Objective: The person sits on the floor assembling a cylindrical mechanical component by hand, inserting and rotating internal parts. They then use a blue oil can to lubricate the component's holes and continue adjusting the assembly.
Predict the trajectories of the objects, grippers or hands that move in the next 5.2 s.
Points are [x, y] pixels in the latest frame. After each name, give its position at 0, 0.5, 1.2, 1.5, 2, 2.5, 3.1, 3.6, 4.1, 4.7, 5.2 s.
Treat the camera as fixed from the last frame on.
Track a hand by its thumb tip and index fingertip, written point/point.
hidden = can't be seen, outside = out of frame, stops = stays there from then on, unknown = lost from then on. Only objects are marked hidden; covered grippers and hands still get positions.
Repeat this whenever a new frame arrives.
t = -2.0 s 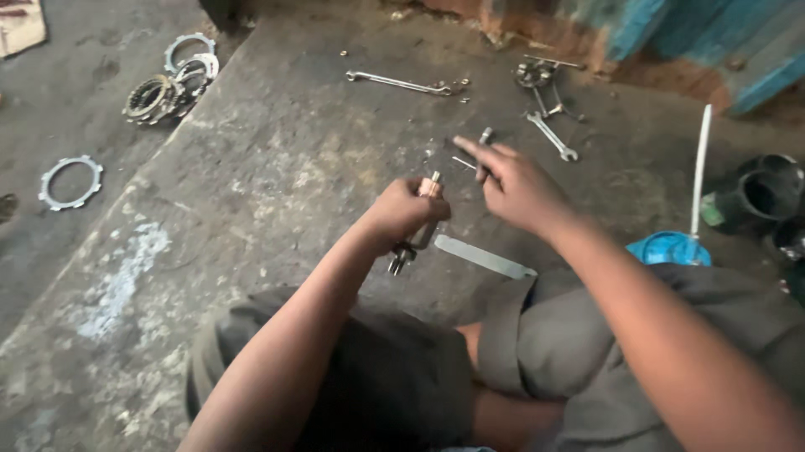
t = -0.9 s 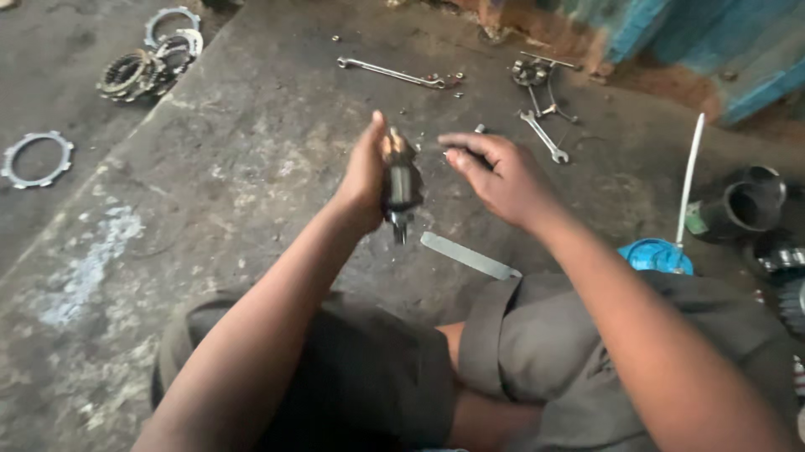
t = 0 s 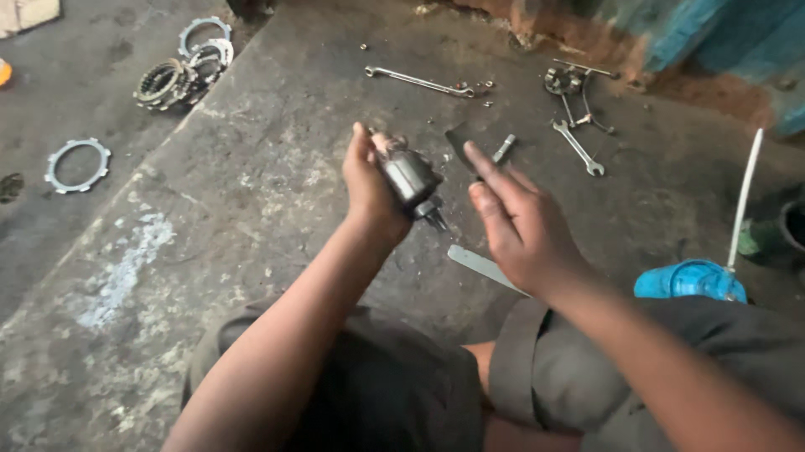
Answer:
metal motor armature with copper end: [407, 177] [412, 185] [435, 210] [492, 242] [461, 339] [471, 297] [451, 253] [460, 229] [474, 206] [462, 216] [480, 239]
dark piece of sandpaper: [462, 146] [447, 188] [464, 220] hidden hidden hidden hidden hidden [508, 236] [496, 206] [502, 239]
left hand: [354, 128]/[394, 140] [372, 132]/[392, 144] [395, 173]/[417, 165] [495, 220]/[475, 211] [503, 249]/[528, 230] [500, 222]/[504, 176] [459, 180]/[447, 146] [474, 149]/[450, 150] [501, 209]/[483, 182] [464, 246]/[465, 208] [463, 255]/[481, 210]
right hand: [472, 199]/[463, 158] [492, 220]/[442, 197] [451, 266]/[441, 194] [463, 299]/[468, 227] [452, 332]/[431, 301] [482, 341]/[448, 332] [435, 317]/[436, 294] [445, 274]/[463, 228] [472, 280]/[487, 192] [477, 228]/[488, 171] [493, 290]/[465, 190]

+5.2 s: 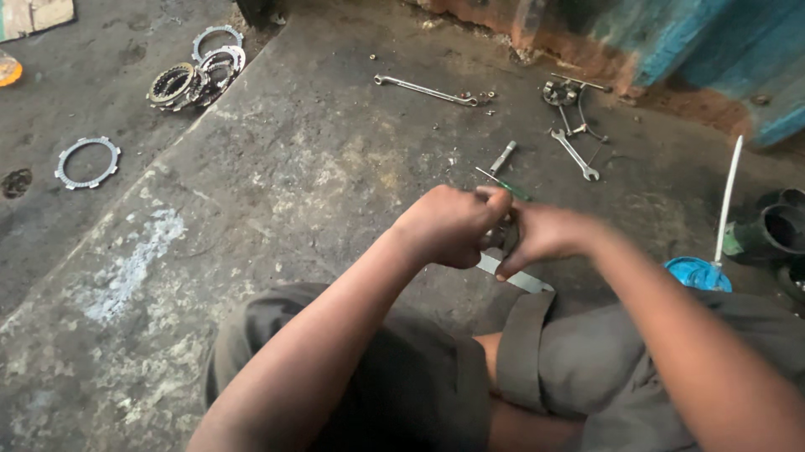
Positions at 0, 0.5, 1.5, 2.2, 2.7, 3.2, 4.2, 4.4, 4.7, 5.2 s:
metal motor armature with copper end: [491, 232] [492, 217] [496, 219] [489, 213] [468, 230] [482, 225] [496, 227] [464, 247] [476, 226] [481, 228]
dark piece of sandpaper: [511, 234] [520, 203] [531, 208] hidden hidden hidden hidden hidden hidden hidden
left hand: [474, 248]/[492, 205] [492, 231]/[513, 196] [500, 226]/[520, 215] [471, 231]/[487, 187] [460, 260]/[466, 217] [467, 237]/[475, 205] [486, 228]/[492, 204] [463, 270]/[463, 266] [483, 253]/[473, 236] [468, 237]/[474, 213]
right hand: [503, 281]/[475, 189] [509, 229]/[499, 203] [517, 234]/[505, 218] [502, 247]/[521, 225] [492, 246]/[500, 237] [480, 263]/[487, 256] [480, 269]/[488, 261] [515, 250]/[517, 236] [515, 231]/[514, 223] [505, 264]/[513, 250]

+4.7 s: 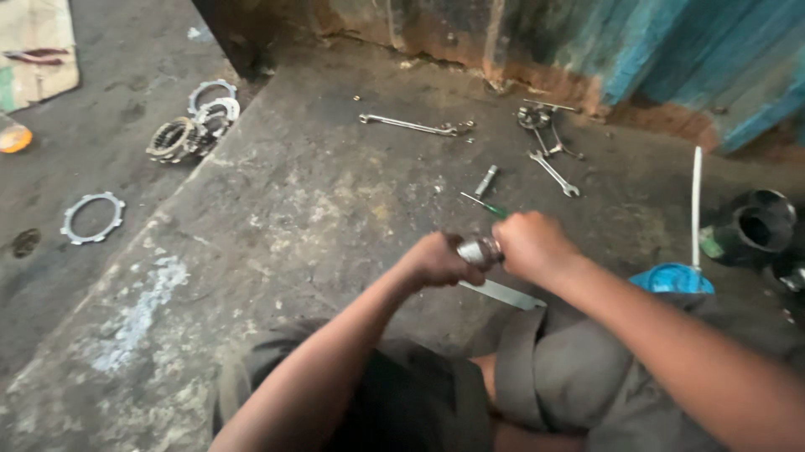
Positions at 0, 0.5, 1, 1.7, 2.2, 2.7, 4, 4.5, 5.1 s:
metal motor armature with copper end: [472, 252] [476, 255] [480, 273] [441, 194] [457, 225] [452, 211] [490, 243] [475, 224] [475, 219]
dark piece of sandpaper: hidden hidden hidden [521, 205] [487, 216] [530, 151] hidden [511, 221] [533, 203]
left hand: [480, 279]/[470, 262] [464, 265]/[468, 241] [486, 299]/[473, 275] [458, 221]/[430, 186] [468, 254]/[467, 240] [474, 227]/[469, 224] [467, 260]/[508, 213] [460, 232]/[486, 202] [462, 239]/[474, 196]
right hand: [511, 255]/[509, 246] [503, 288]/[510, 273] [509, 276]/[505, 262] [521, 238]/[510, 219] [493, 225]/[476, 167] [535, 189]/[536, 126] [522, 255]/[522, 251] [511, 219]/[490, 197] [523, 225]/[510, 199]

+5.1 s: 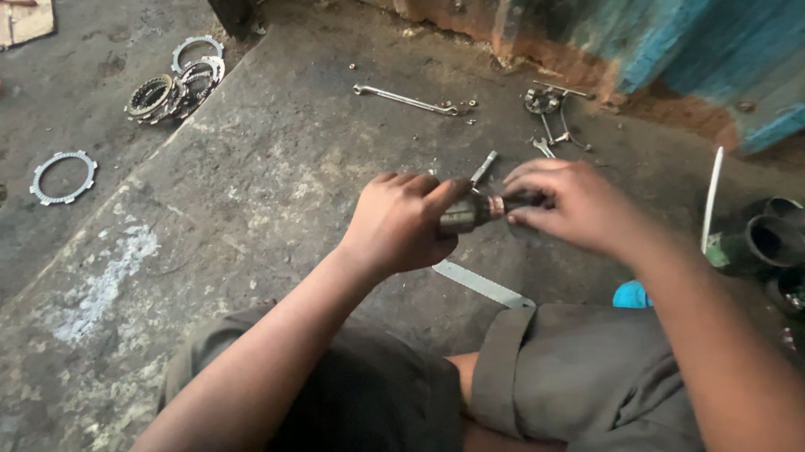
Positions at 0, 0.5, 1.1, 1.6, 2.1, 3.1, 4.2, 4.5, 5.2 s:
metal motor armature with copper end: [460, 213] [455, 208] [449, 212] [464, 223] [464, 221] [465, 207] [447, 222] [450, 238] [478, 266]
dark piece of sandpaper: [526, 201] [523, 197] [494, 222] [501, 213] [512, 231] [534, 209] [496, 225] hidden hidden
left hand: [445, 234]/[461, 188] [442, 227]/[455, 180] [432, 231]/[452, 179] [447, 223]/[475, 186] [450, 220]/[458, 197] [475, 249]/[471, 210] [453, 249]/[456, 230] [454, 276]/[449, 245] [457, 268]/[467, 236]
right hand: [513, 224]/[501, 194] [510, 203]/[498, 185] [493, 214]/[475, 189] [510, 194]/[485, 210] [503, 200]/[490, 221] [542, 155]/[506, 183] [501, 251]/[480, 195] [495, 237]/[488, 220] [497, 283]/[499, 274]

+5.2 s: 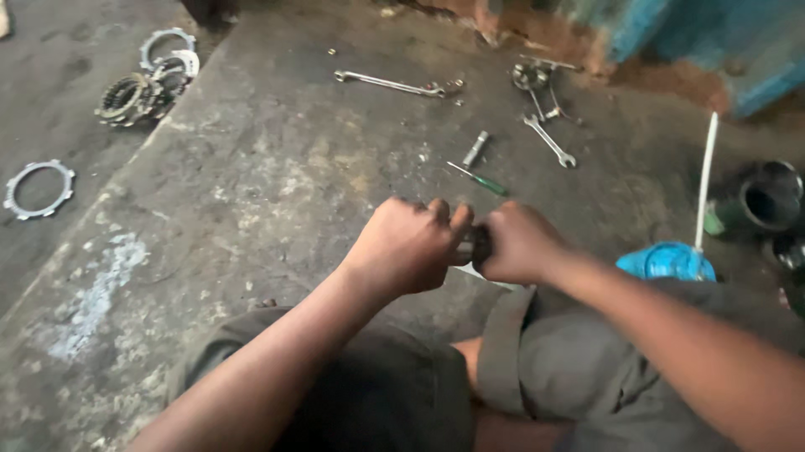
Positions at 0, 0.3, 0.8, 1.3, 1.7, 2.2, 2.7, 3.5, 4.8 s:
metal motor armature with copper end: [465, 246] [446, 252] [450, 222] [447, 203] [438, 226] [468, 212] [426, 212] [449, 199] [766, 209]
dark piece of sandpaper: hidden hidden hidden [504, 160] [523, 127] [537, 135] [520, 150] [494, 174] hidden
left hand: [445, 249]/[453, 216] [447, 269]/[441, 259] [434, 214]/[462, 226] [451, 195]/[453, 224] [420, 225]/[452, 254] [462, 234]/[479, 231] [434, 169]/[438, 204] [447, 159]/[462, 202] [419, 140]/[498, 127]
right hand: [486, 261]/[487, 252] [470, 230]/[480, 225] [487, 205]/[498, 198] [507, 165]/[512, 112] [523, 147]/[556, 30] [536, 155]/[551, 45] [456, 234]/[420, 162] [503, 176]/[468, 111] [767, 201]/outside

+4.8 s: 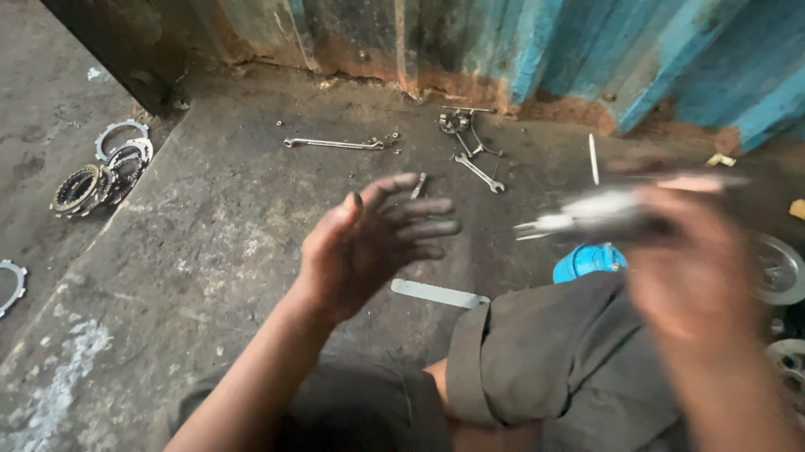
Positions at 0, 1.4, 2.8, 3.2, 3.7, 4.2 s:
black cylindrical housing with green label: hidden [640, 205] [363, 243] [404, 255] [530, 201] [608, 219]
round black metal end cap: [658, 183] [658, 183] [658, 183] [658, 183] [661, 181] [707, 135]
left hand: [348, 200]/[414, 180] [413, 314]/[406, 283] [331, 215]/[350, 223] [417, 242]/[385, 230] [546, 204]/[516, 178] [542, 205]/[530, 160]
right hand: [614, 205]/[637, 182] [638, 226]/[669, 198] [670, 283]/[704, 260] [668, 249]/[686, 238] [639, 194]/[686, 170] [701, 169]/[741, 109]

